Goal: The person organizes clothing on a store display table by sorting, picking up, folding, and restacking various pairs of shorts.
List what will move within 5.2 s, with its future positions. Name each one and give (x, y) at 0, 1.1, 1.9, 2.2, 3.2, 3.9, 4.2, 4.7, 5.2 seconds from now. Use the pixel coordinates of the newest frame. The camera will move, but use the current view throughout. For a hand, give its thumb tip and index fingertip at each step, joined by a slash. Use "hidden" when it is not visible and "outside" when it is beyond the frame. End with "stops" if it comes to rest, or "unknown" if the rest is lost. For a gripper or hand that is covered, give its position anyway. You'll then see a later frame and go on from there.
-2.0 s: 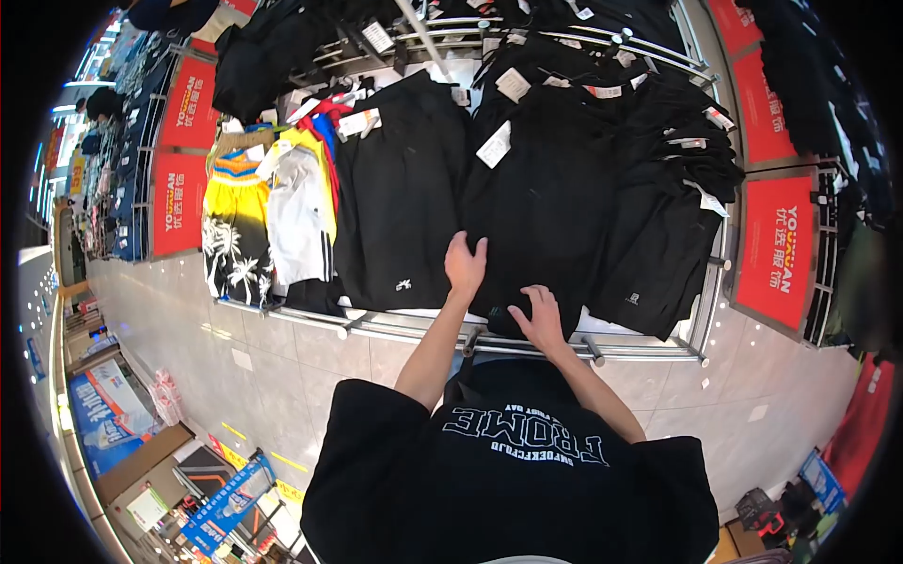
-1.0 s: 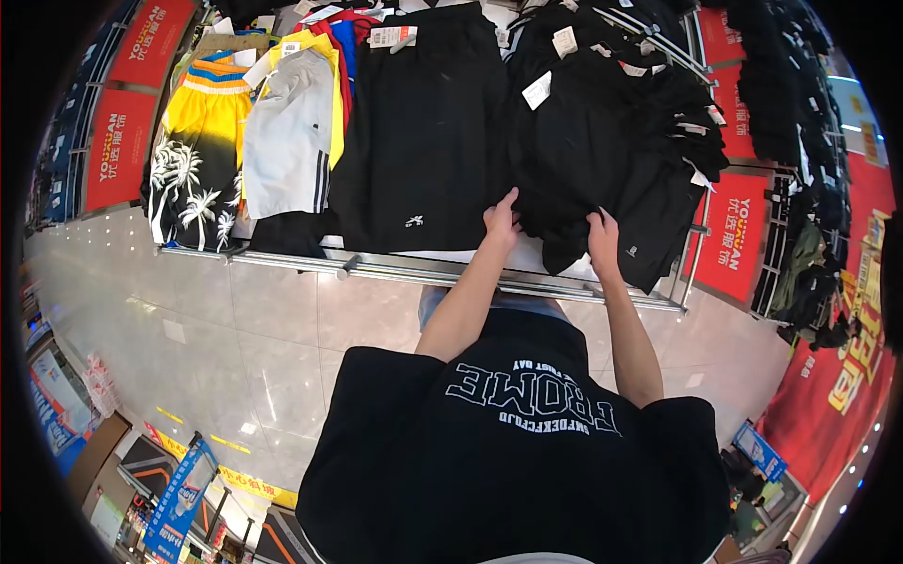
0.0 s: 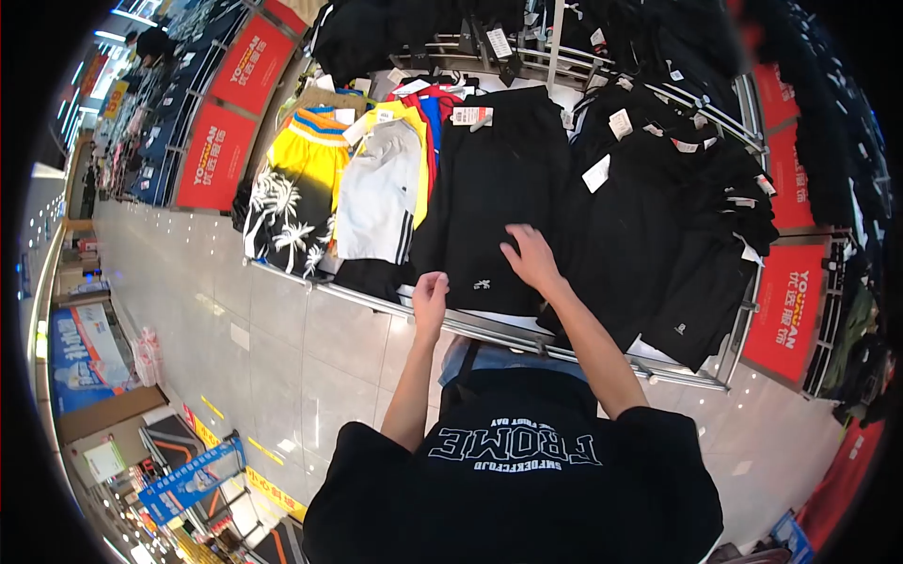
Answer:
light gray shorts with black side stripes: (378, 195) (378, 195) (380, 203) (367, 198) (355, 224) (368, 227) (368, 226) stops
plain yellow shorts: (404, 124) (404, 124) (404, 124) (404, 124) (404, 124) (404, 124) (393, 164) (379, 176) (398, 167)
left hand: (443, 275)/(445, 274) (400, 215)/(393, 182) (403, 238)/(391, 200) (369, 202)/(362, 189) (326, 221)/(336, 212) (343, 216)/(350, 213) (354, 228)/(352, 221) (357, 234)/(358, 225) (350, 242)/(354, 234)
right hand: (505, 246)/(510, 230) (409, 168)/(424, 144) (405, 156)/(414, 149) (379, 182)/(378, 171) (373, 161)/(380, 161) (374, 170)/(383, 153) (403, 133)/(418, 124) (378, 192)/(378, 184) (431, 144)/(434, 148)

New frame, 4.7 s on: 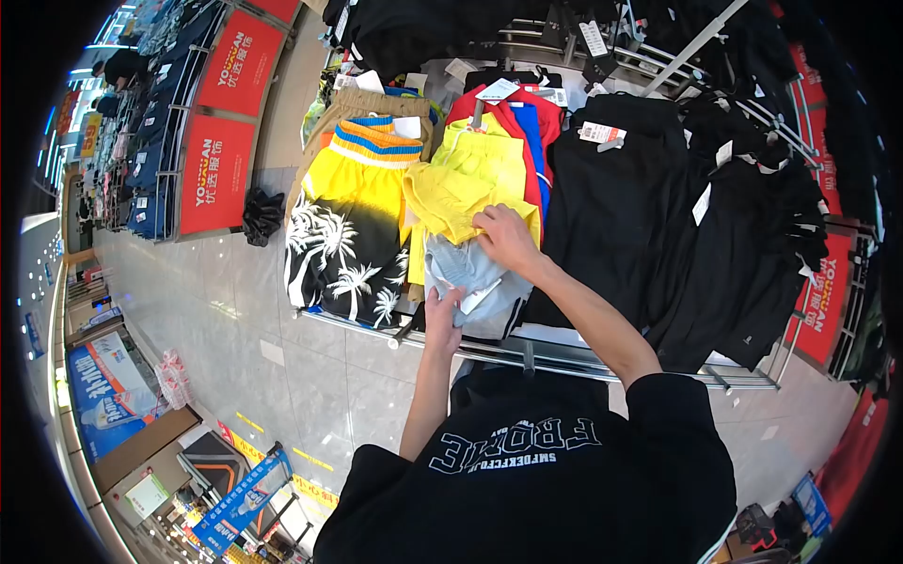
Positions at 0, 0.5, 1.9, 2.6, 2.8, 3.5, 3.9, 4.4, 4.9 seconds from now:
light gray shorts with black side stripes: (474, 282) (474, 274) (473, 276) (473, 275) (473, 273) (482, 245) (483, 226) (482, 200) (482, 200)
plain yellow shorts: (466, 206) (478, 187) (473, 189) (476, 188) (490, 98) stops
left hand: (461, 290)/(453, 273) (449, 297)/(449, 284) (450, 297)/(449, 286) (450, 283)/(448, 271) (455, 283)/(447, 271) (466, 190)/(475, 185) (507, 173)/(491, 154) (495, 208)/(490, 195) (557, 318)/(541, 307)
right hand: (481, 236)/(480, 226) (535, 169)/(536, 172) (466, 154)/(475, 142) (483, 160)/(485, 151) (482, 164)/(483, 150) (504, 110)/(520, 89) (540, 122)/(558, 103) (536, 279)/(547, 251) (657, 324)/(678, 321)

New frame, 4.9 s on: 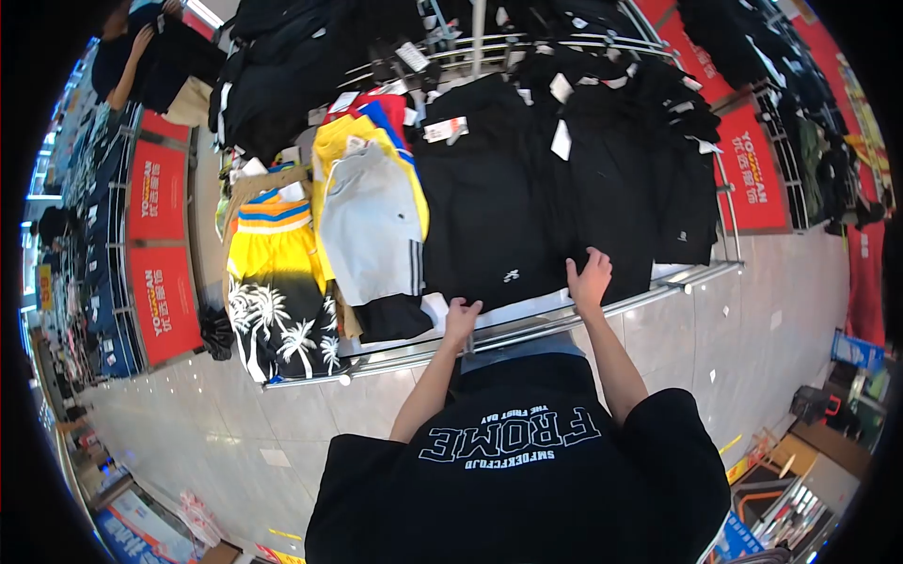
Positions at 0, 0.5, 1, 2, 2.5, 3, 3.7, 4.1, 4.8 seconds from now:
black shorts with long hang tag: (610, 190) (610, 190) (611, 200) (620, 183) (602, 187) (601, 182) (589, 195) (602, 197) (602, 197)
left hand: (479, 301)/(465, 300) (540, 270)/(524, 267) (606, 256)/(593, 261) (605, 228)/(602, 235) (582, 237)/(566, 243) (589, 228)/(573, 225) (569, 257)/(554, 259) (621, 115)/(618, 110) (609, 78)/(596, 62)
right hand: (571, 261)/(590, 248) (631, 263)/(650, 254) (628, 280)/(647, 250) (682, 220)/(681, 211) (646, 272)/(644, 260) (654, 265)/(652, 254) (639, 271)/(632, 258) (647, 237)/(644, 233) (643, 224)/(641, 229)

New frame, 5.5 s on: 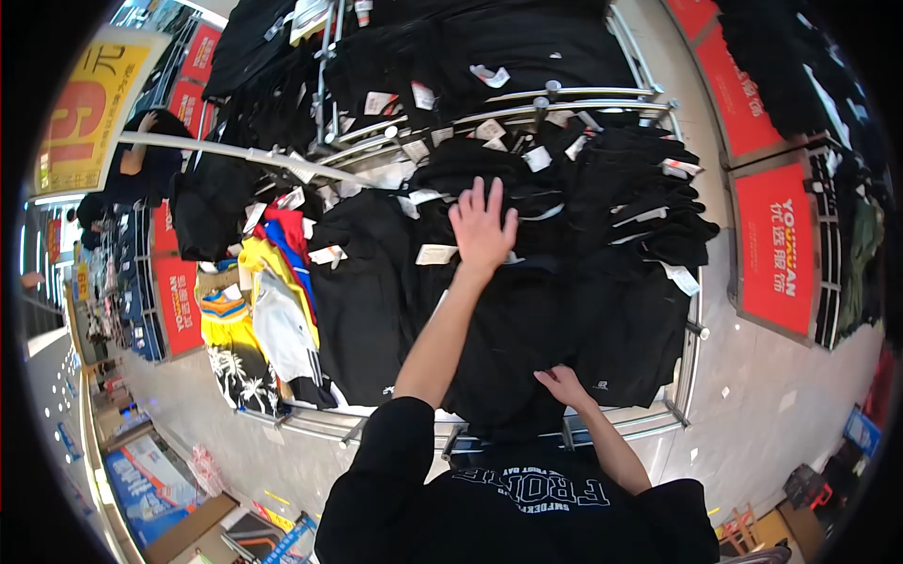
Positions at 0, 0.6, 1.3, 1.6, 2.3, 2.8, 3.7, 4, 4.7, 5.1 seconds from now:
black shorts with small square logo: (631, 331) (631, 331) (631, 331) (631, 331) (631, 333) (627, 336) (623, 334) (621, 329) (614, 342) (612, 327)
left hand: (512, 212)/(497, 181) (504, 271)/(487, 257) (521, 258)/(504, 248) (589, 363)/(583, 342) (525, 388)/(525, 372) (520, 380)/(512, 370) (566, 378)/(564, 367) (577, 355)/(552, 344) (573, 364)/(552, 352) (571, 362)/(546, 353)
right hand: (536, 373)/(549, 381) (607, 339)/(615, 338) (630, 253)/(651, 237) (634, 253)/(654, 236) (577, 353)/(577, 343) (575, 372)/(575, 358) (560, 389)/(561, 374) (600, 402)/(604, 390) (658, 301)/(673, 290) (637, 224)/(658, 221)

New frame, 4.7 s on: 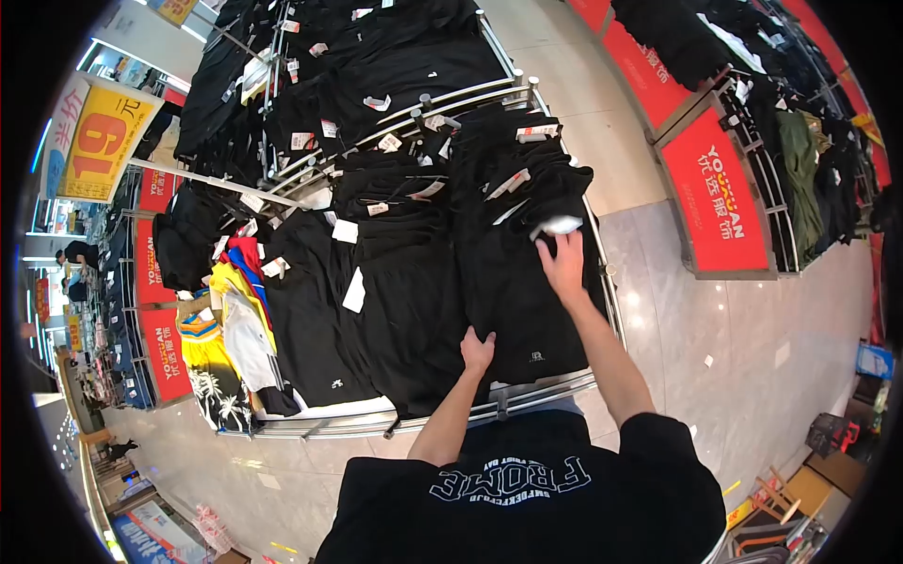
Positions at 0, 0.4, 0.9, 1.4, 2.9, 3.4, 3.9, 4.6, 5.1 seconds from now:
left hand: (493, 332)/(474, 325) (490, 330)/(468, 327) (494, 329)/(471, 317) (438, 379)/(431, 378) (436, 389)/(436, 389) (436, 389)/(437, 389) (438, 388)/(439, 389) (441, 389)/(439, 389) (424, 379)/(407, 366)
right hand: (541, 243)/(552, 229) (509, 185)/(527, 176) (509, 183)/(529, 170) (535, 354)/(548, 338) (505, 226)/(509, 211) (499, 227)/(501, 209) (499, 233)/(499, 212) (514, 264)/(519, 244) (503, 335)/(506, 315)

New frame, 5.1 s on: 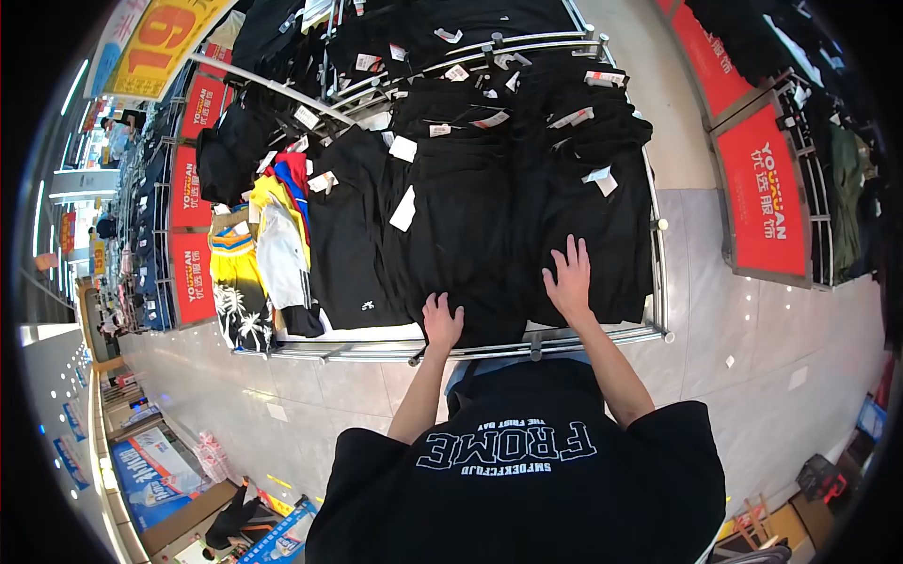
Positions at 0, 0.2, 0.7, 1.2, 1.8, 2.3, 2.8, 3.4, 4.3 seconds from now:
left hand: (461, 308)/(445, 292) (455, 309)/(444, 295) (405, 286)/(399, 278) (396, 215)/(393, 211) (462, 251)/(466, 249) (381, 307)/(372, 298) (357, 316)/(346, 311) (350, 315)/(348, 315) (353, 314)/(356, 316)
right hand: (550, 270)/(556, 249) (550, 279)/(559, 255) (535, 310)/(549, 300) (534, 320)/(544, 313) (532, 321)/(541, 314) (495, 303)/(504, 295) (408, 332)/(418, 324) (407, 338)/(418, 332) (410, 338)/(422, 332)

